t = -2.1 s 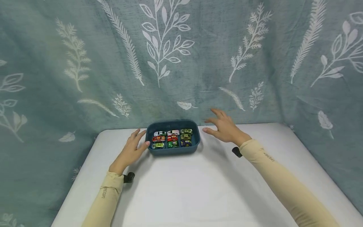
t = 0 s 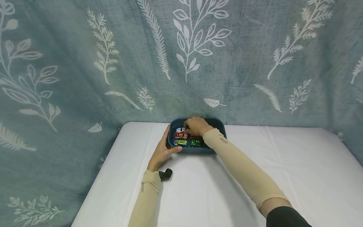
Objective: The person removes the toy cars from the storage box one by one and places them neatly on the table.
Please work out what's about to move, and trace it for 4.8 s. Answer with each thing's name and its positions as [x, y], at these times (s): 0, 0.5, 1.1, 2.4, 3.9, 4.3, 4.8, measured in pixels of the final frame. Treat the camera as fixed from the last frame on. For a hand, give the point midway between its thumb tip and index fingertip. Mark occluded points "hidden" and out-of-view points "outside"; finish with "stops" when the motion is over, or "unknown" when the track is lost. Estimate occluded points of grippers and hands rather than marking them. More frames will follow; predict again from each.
white and green toy car: [181, 130] [180, 128] [188, 124] [240, 121] [236, 131] stops
right hand: [188, 130] [186, 128] [195, 123] [244, 121] [241, 130] [239, 130] [221, 119]

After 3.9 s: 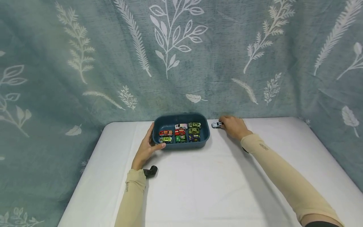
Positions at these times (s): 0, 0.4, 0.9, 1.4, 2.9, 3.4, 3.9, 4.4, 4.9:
orange-red toy race car: [166, 133] [166, 133] [166, 133] [166, 133] [165, 132] [164, 132] [164, 128] [170, 121] [192, 115]
right hand: [223, 124] [221, 124] [204, 114] [177, 127] [173, 132] [173, 132] [173, 127] [180, 122] [200, 115]

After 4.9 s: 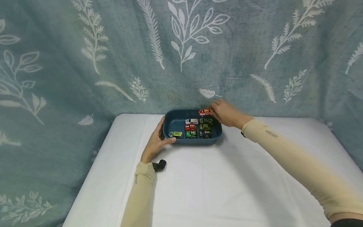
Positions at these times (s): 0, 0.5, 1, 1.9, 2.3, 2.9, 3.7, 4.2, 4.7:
orange-red toy race car: [205, 112] [224, 119] [232, 126] [232, 130] stops
right hand: [213, 112] [232, 120] [240, 127] [239, 130] [239, 130] [237, 127] [201, 123] [181, 131] [179, 135]

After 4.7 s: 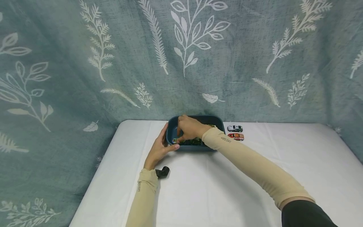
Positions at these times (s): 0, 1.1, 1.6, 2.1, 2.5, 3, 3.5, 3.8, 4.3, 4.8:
lime green and blue toy car: [178, 141] [179, 138] [181, 128] [202, 121] [226, 123] [236, 139] [238, 143] stops
right hand: [183, 139] [187, 140] [188, 131] [207, 123] [231, 127] [241, 141] [242, 144] [243, 146] [242, 144] [222, 124]

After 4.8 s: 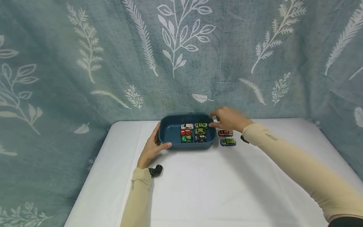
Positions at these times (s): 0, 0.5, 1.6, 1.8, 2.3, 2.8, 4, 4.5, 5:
white and pink toy car: [187, 126] [187, 126] [187, 126] [187, 126] [187, 125] [188, 122] [227, 114] [243, 119] [243, 124]
right hand: [212, 123] [195, 123] [194, 126] [194, 126] [194, 128] [195, 124] [233, 115] [249, 121] [249, 124]

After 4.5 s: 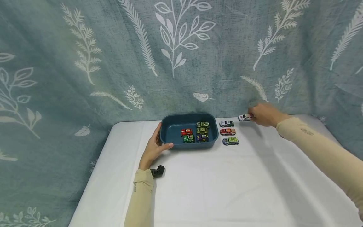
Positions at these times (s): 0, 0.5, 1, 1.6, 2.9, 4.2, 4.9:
red toy car: [187, 132] [187, 132] [187, 132] [187, 132] [187, 132] [185, 131] [184, 124]
right hand: [251, 119] [252, 122] [250, 122] [232, 112] [190, 128] [191, 131] [191, 125]

